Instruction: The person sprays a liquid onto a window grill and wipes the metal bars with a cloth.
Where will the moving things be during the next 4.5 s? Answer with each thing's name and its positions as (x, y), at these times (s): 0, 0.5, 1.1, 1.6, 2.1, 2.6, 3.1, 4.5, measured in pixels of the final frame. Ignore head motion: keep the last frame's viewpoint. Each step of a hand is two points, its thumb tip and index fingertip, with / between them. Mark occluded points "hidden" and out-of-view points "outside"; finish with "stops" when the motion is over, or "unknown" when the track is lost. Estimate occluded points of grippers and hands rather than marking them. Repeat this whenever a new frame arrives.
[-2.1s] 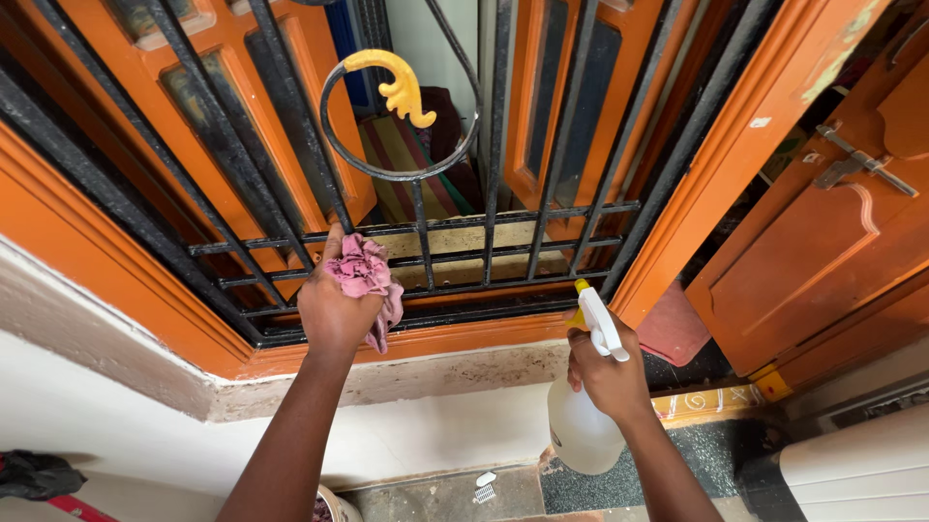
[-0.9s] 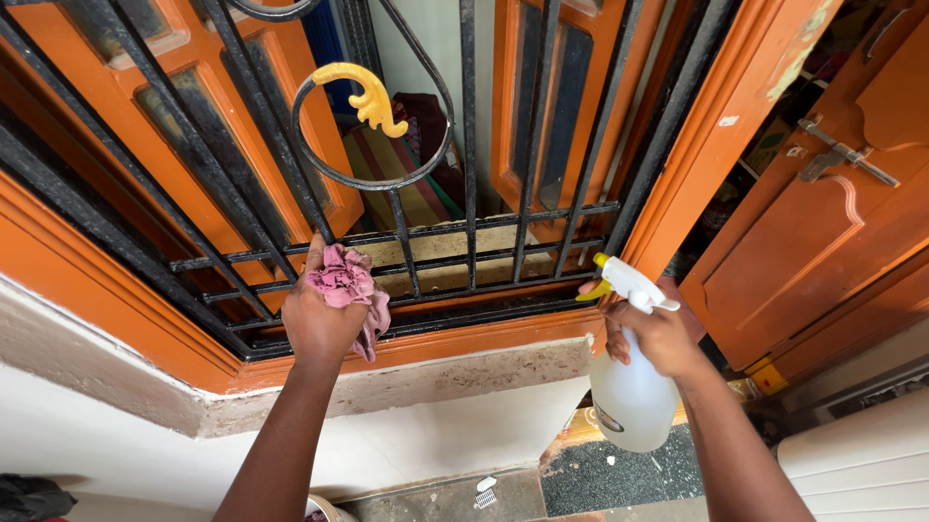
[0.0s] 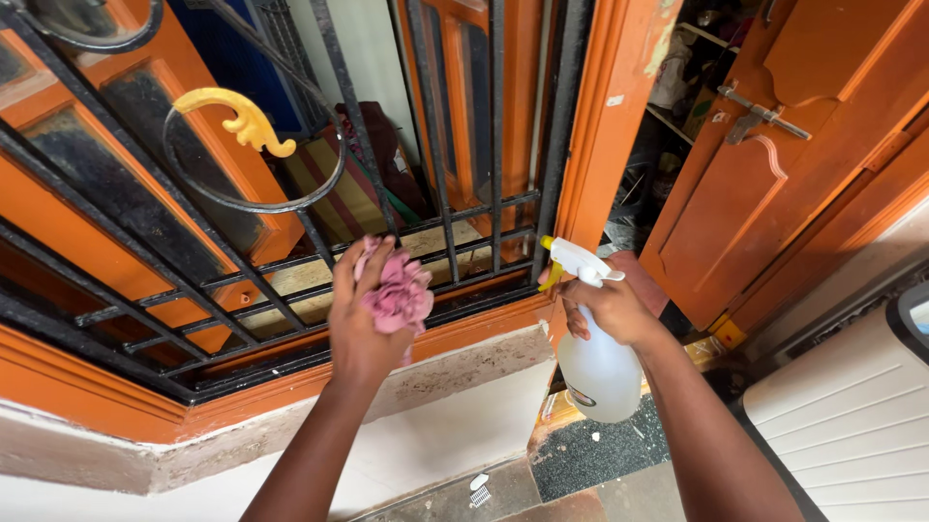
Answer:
pink cloth: (398, 294) (416, 268) (415, 267) (417, 266) (397, 279) (278, 315) (220, 339) (155, 383)
white spray bottle with yellow nozzle: (595, 345) (605, 345) (612, 345) (601, 344) (565, 348) (495, 348) (439, 354) (362, 378)
left hand: (415, 317)/(392, 244) (431, 285)/(410, 225) (430, 285)/(408, 228) (433, 280)/(410, 220) (412, 305)/(393, 227) (306, 332)/(236, 271) (246, 343)/(158, 297) (160, 361)/(136, 356)
right hand: (565, 293)/(543, 281) (574, 290)/(554, 282) (588, 290)/(572, 281) (572, 292)/(552, 281) (534, 303)/(512, 292) (450, 304)/(432, 297) (392, 315)/(373, 312) (309, 347)/(288, 345)

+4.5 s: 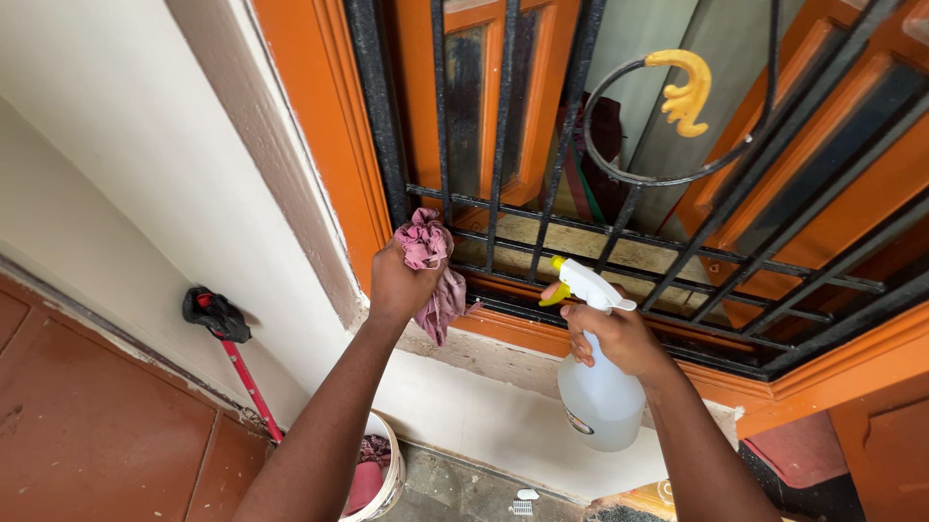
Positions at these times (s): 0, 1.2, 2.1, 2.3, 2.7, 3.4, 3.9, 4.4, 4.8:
white spray bottle with yellow nozzle: (598, 368) (561, 348) (561, 345) (548, 342) (523, 333) (506, 327) (511, 324) (524, 347) (537, 327)
left hand: (446, 248)/(431, 234) (444, 259)/(433, 227) (446, 264)/(433, 234) stops
right hand: (569, 313)/(547, 299) (529, 295)/(513, 283) (527, 291)/(511, 281) (510, 288)/(497, 280) (486, 276)/(472, 266) (463, 274)/(453, 269) (474, 269)/(465, 262) (486, 290)/(477, 285) (508, 267)/(500, 261)

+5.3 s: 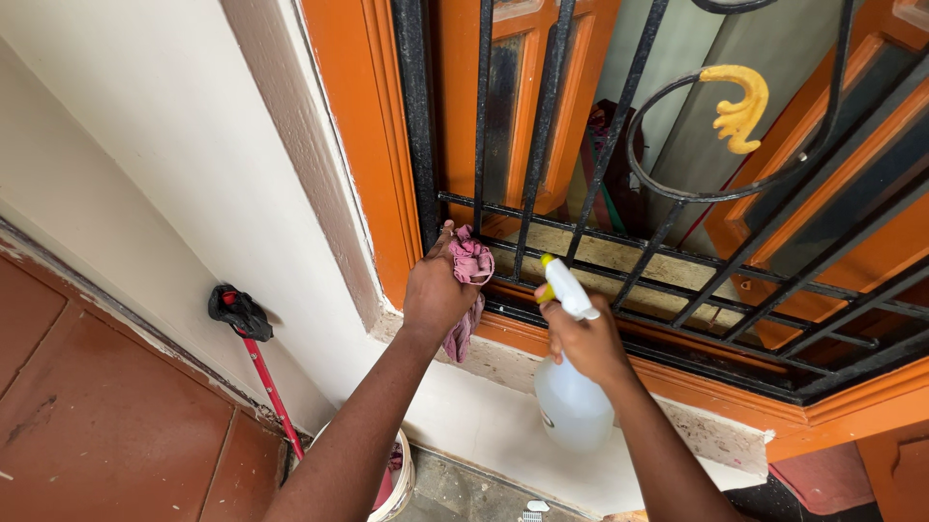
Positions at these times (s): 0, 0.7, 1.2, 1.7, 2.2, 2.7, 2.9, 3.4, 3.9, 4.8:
pink cloth: (467, 274) (470, 273) (490, 275) (542, 286) (544, 287) (543, 287) (553, 288) (604, 306) (627, 322) (718, 338)
white spray bottle with yellow nozzle: (573, 370) (601, 382) (626, 385) (678, 400) (723, 420) (737, 405) (740, 403) (783, 432) (813, 444) (853, 481)
left hand: (476, 279)/(458, 239) (479, 278)/(458, 237) (499, 274)/(480, 241) (549, 301)/(531, 246) (555, 298)/(542, 251) (556, 296)/(546, 263) (560, 299)/(542, 248) (603, 331)/(614, 272) (625, 343)/(638, 281) (723, 353)/(728, 303)
right hand: (546, 305)/(535, 300) (577, 316)/(565, 306) (607, 318)/(593, 309) (657, 337)/(635, 319) (703, 353)/(676, 336) (721, 344)/(690, 325) (724, 341)/(696, 326) (765, 368)/(737, 350) (797, 381)/(768, 359) (839, 411)/(808, 389)

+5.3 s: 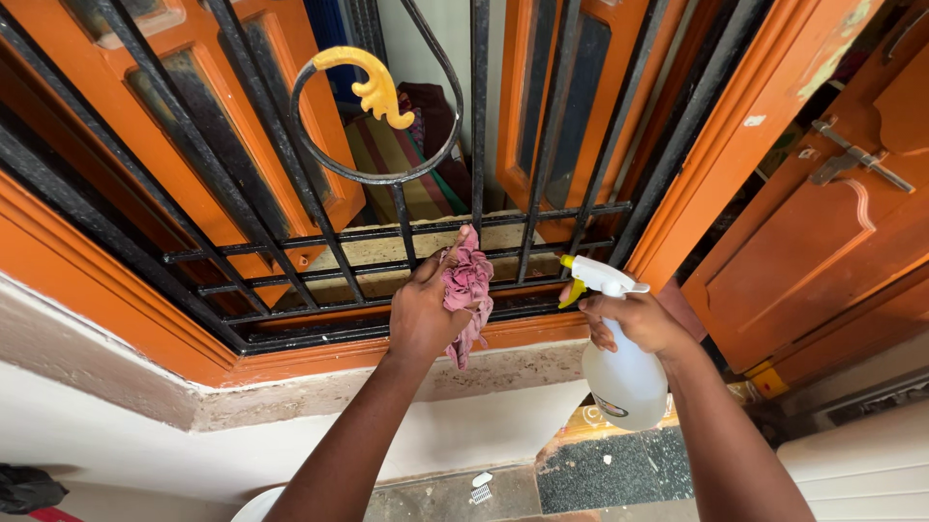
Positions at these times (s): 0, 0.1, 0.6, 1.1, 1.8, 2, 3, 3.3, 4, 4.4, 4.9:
pink cloth: (467, 286) (467, 286) (469, 286) (468, 288) (469, 287) (469, 287) (430, 306) (352, 321) (242, 345) (248, 349) (264, 345)
white spray bottle with yellow nozzle: (621, 355) (621, 358) (628, 351) (645, 346) (659, 367) (656, 372) (555, 360) (488, 364) (383, 383) (401, 356) (428, 357)
left hand: (473, 304)/(463, 238) (474, 303)/(462, 241) (471, 306)/(462, 246) (474, 302)/(460, 246) (478, 306)/(462, 247) (478, 304)/(462, 248) (438, 327)/(417, 262) (363, 329)/(328, 283) (251, 337)/(211, 317) (257, 344)/(236, 335) (262, 325)/(248, 328)
right hand: (582, 306)/(564, 298) (585, 307)/(564, 295) (600, 301)/(575, 289) (629, 286)/(604, 270) (638, 308)/(617, 291) (634, 314)/(612, 297) (526, 316)/(506, 292) (461, 321)/(446, 317) (363, 346)/(351, 343) (400, 323)/(378, 307) (433, 339)/(436, 329)

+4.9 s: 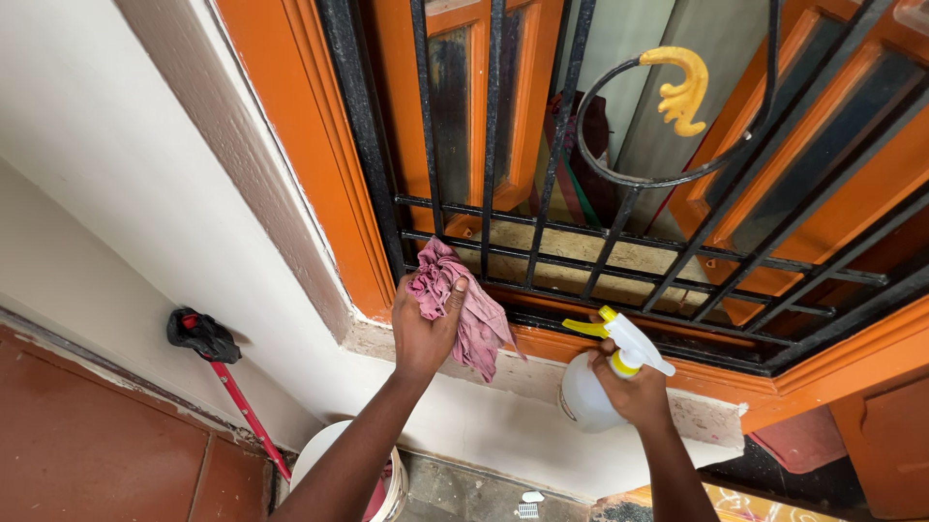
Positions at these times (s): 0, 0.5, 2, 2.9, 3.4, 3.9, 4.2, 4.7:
pink cloth: (456, 300) (450, 300) (441, 269) (454, 262) (473, 259) (474, 265) (471, 273) (472, 256)
left hand: (465, 282)/(444, 279) (459, 281)/(431, 267) (434, 278)/(411, 237) (442, 264)/(438, 241) (481, 250)/(472, 228) (478, 258)/(479, 241) (475, 270)/(476, 252) (477, 243)/(473, 226)
right hand: (596, 356)/(602, 349) (589, 364)/(608, 358) (507, 268)/(508, 248) (483, 259)/(479, 241) (492, 255)/(497, 237) (490, 269)/(494, 248) (490, 271)/(494, 254) (494, 250)/(495, 232)

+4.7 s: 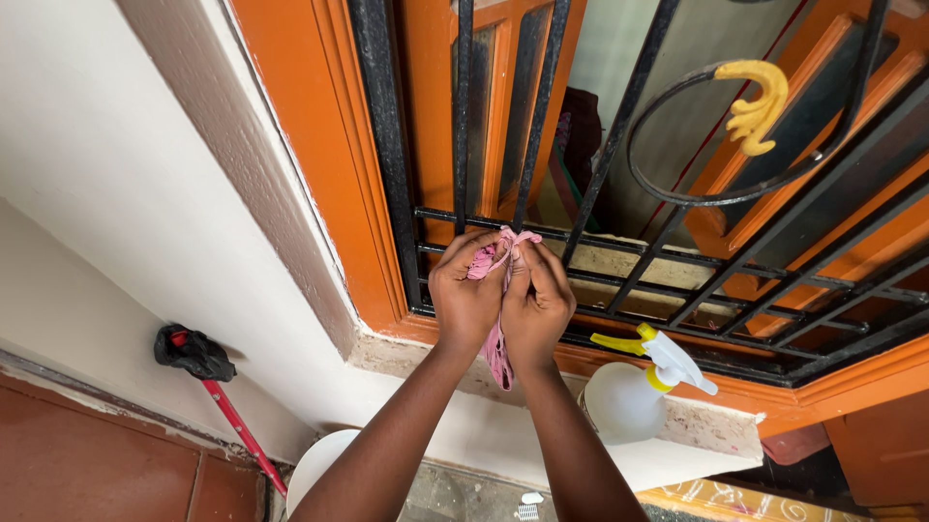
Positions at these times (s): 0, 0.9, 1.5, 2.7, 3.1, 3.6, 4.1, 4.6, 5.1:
pink cloth: (499, 264) (496, 277) (498, 276) (505, 293) (563, 265) (559, 273) (553, 276) stops
left hand: (505, 250)/(500, 233) (498, 265)/(495, 248) (500, 272)/(497, 249) (511, 289)/(508, 267) (565, 257)/(558, 242) (560, 278)/(560, 252) stops
right hand: (521, 257)/(522, 239) (518, 264)/(519, 249) (515, 275)/(519, 256) (526, 296)/(526, 279) (588, 270)/(596, 252) (569, 282)/(578, 263) (577, 276)/(580, 252) stops

